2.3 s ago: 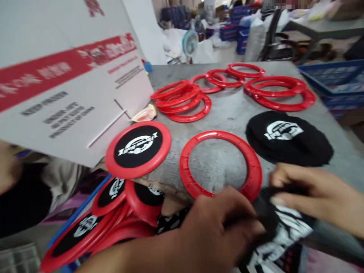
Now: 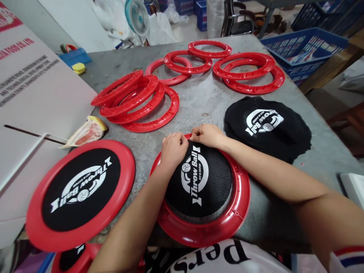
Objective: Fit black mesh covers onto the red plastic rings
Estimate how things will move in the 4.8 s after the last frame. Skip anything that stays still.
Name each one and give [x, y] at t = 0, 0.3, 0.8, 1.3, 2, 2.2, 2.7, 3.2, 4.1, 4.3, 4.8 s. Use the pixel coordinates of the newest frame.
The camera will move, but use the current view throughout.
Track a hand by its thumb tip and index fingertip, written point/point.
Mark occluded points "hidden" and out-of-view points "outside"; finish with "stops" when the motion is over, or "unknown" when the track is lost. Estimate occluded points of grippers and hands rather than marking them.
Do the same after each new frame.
red plastic ring: [199, 190] [199, 189] [200, 189] [199, 199] [200, 205] [204, 212] [205, 218] [203, 210] [201, 210] stops
black mesh cover with logo: [197, 179] [197, 179] [197, 177] [197, 183] [196, 184] [198, 190] [200, 194] [198, 193] stops
left hand: [183, 139]/[185, 144] [183, 138]/[185, 144] [182, 139]/[187, 138] [190, 188]/[197, 185] [203, 199]/[203, 196] [205, 204]/[205, 199] [202, 216]/[204, 214] [203, 234]/[206, 234] [205, 246]/[210, 247] [206, 248]/[211, 247] [206, 244]/[208, 242]
right hand: [191, 139]/[194, 141] [192, 138]/[194, 141] [202, 137]/[199, 135] [210, 204]/[211, 200] [213, 190]/[213, 192] [212, 209]/[204, 197] [214, 214]/[213, 216] [218, 227]/[216, 227] [220, 239]/[219, 234] [220, 240]/[222, 232] [221, 240]/[222, 231]

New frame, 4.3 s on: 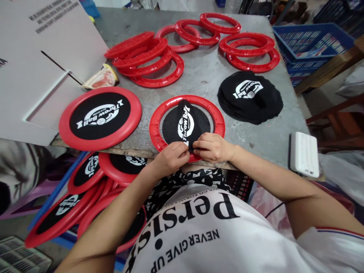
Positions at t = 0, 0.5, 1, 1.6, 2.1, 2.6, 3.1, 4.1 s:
red plastic ring: [187, 128] [187, 128] [187, 128] [188, 128] [186, 129] [195, 143] [197, 156] [196, 156]
black mesh cover with logo: [185, 126] [185, 126] [186, 126] [186, 125] [186, 127] [194, 139] [194, 146] [194, 143]
left hand: [186, 156]/[190, 159] [187, 155]/[189, 158] [186, 157]/[192, 156] [185, 158]/[192, 158] [162, 134]/[163, 131] [201, 187]/[201, 177] [183, 132]/[179, 129] [185, 124]/[184, 119]
right hand: [196, 154]/[199, 154] [197, 153]/[199, 154] [196, 153]/[200, 154] [199, 154]/[198, 155] [213, 123]/[211, 118] [201, 113]/[192, 114] [196, 121]/[195, 119] [193, 119]/[193, 122]

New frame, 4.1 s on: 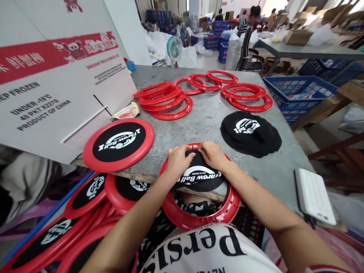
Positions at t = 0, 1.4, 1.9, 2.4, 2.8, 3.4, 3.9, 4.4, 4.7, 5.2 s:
red plastic ring: [200, 186] [200, 187] [200, 188] [200, 187] [199, 189] [185, 189] [138, 173] [124, 179] [108, 183] [122, 198]
black mesh cover with logo: [199, 172] [199, 172] [199, 173] [199, 172] [197, 174] [181, 181] [132, 176] [125, 181] [115, 181] [127, 197]
left hand: [191, 153]/[191, 149] [185, 149]/[185, 151] [184, 148]/[185, 149] [183, 148]/[185, 150] [184, 148]/[184, 146] [164, 163]/[160, 158] [104, 188]/[90, 179] [85, 213]/[57, 204] [62, 220]/[31, 217] [89, 244]/[76, 234]
right hand: [199, 150]/[199, 152] [193, 148]/[194, 149] [193, 146]/[193, 149] [194, 146]/[193, 148] [194, 146]/[191, 146] [183, 147]/[178, 146] [169, 164]/[169, 149] [158, 168]/[151, 149] [145, 165]/[147, 154] [158, 157]/[164, 158]

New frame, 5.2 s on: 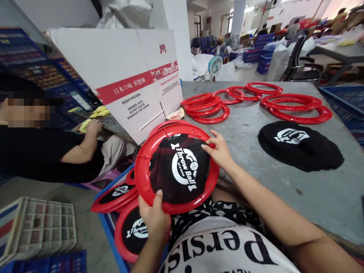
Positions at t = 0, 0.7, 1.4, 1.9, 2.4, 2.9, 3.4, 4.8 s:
red plastic ring: [177, 167] [200, 186] [202, 181] [205, 180] [207, 177] [207, 179] [210, 182] [211, 186]
black mesh cover with logo: [180, 168] [201, 189] [203, 185] [206, 183] [207, 180] [209, 182] [212, 184] [208, 186]
left hand: [159, 187]/[151, 180] [170, 184]/[171, 176] [190, 167]/[185, 168] [193, 167]/[192, 166] [198, 154]/[197, 157] [199, 153]/[199, 156] [204, 158]/[202, 159] [198, 156]/[199, 158]
right hand: [202, 146]/[206, 147] [191, 165]/[193, 163] [192, 166]/[190, 165] [202, 162]/[204, 163] [207, 156]/[208, 158] [211, 153]/[214, 156] [212, 155]/[215, 158] [210, 155]/[209, 159]

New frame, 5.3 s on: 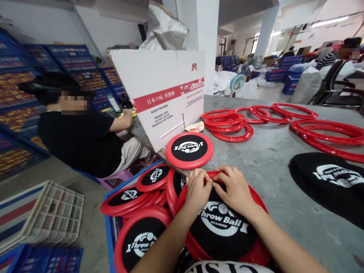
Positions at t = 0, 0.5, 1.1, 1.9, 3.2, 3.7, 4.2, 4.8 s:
red plastic ring: [223, 221] [224, 221] [229, 226] [207, 228] [196, 223] [198, 219] [200, 219] [204, 220]
black mesh cover with logo: [220, 220] [222, 220] [226, 226] [202, 228] [196, 226] [199, 222] stops
right hand: [216, 181]/[214, 181] [219, 179]/[220, 185] [223, 182]/[224, 188] [188, 184]/[189, 186] [185, 188]/[186, 191] [186, 186]/[188, 189] [187, 184]/[189, 187] [189, 183]/[191, 187]

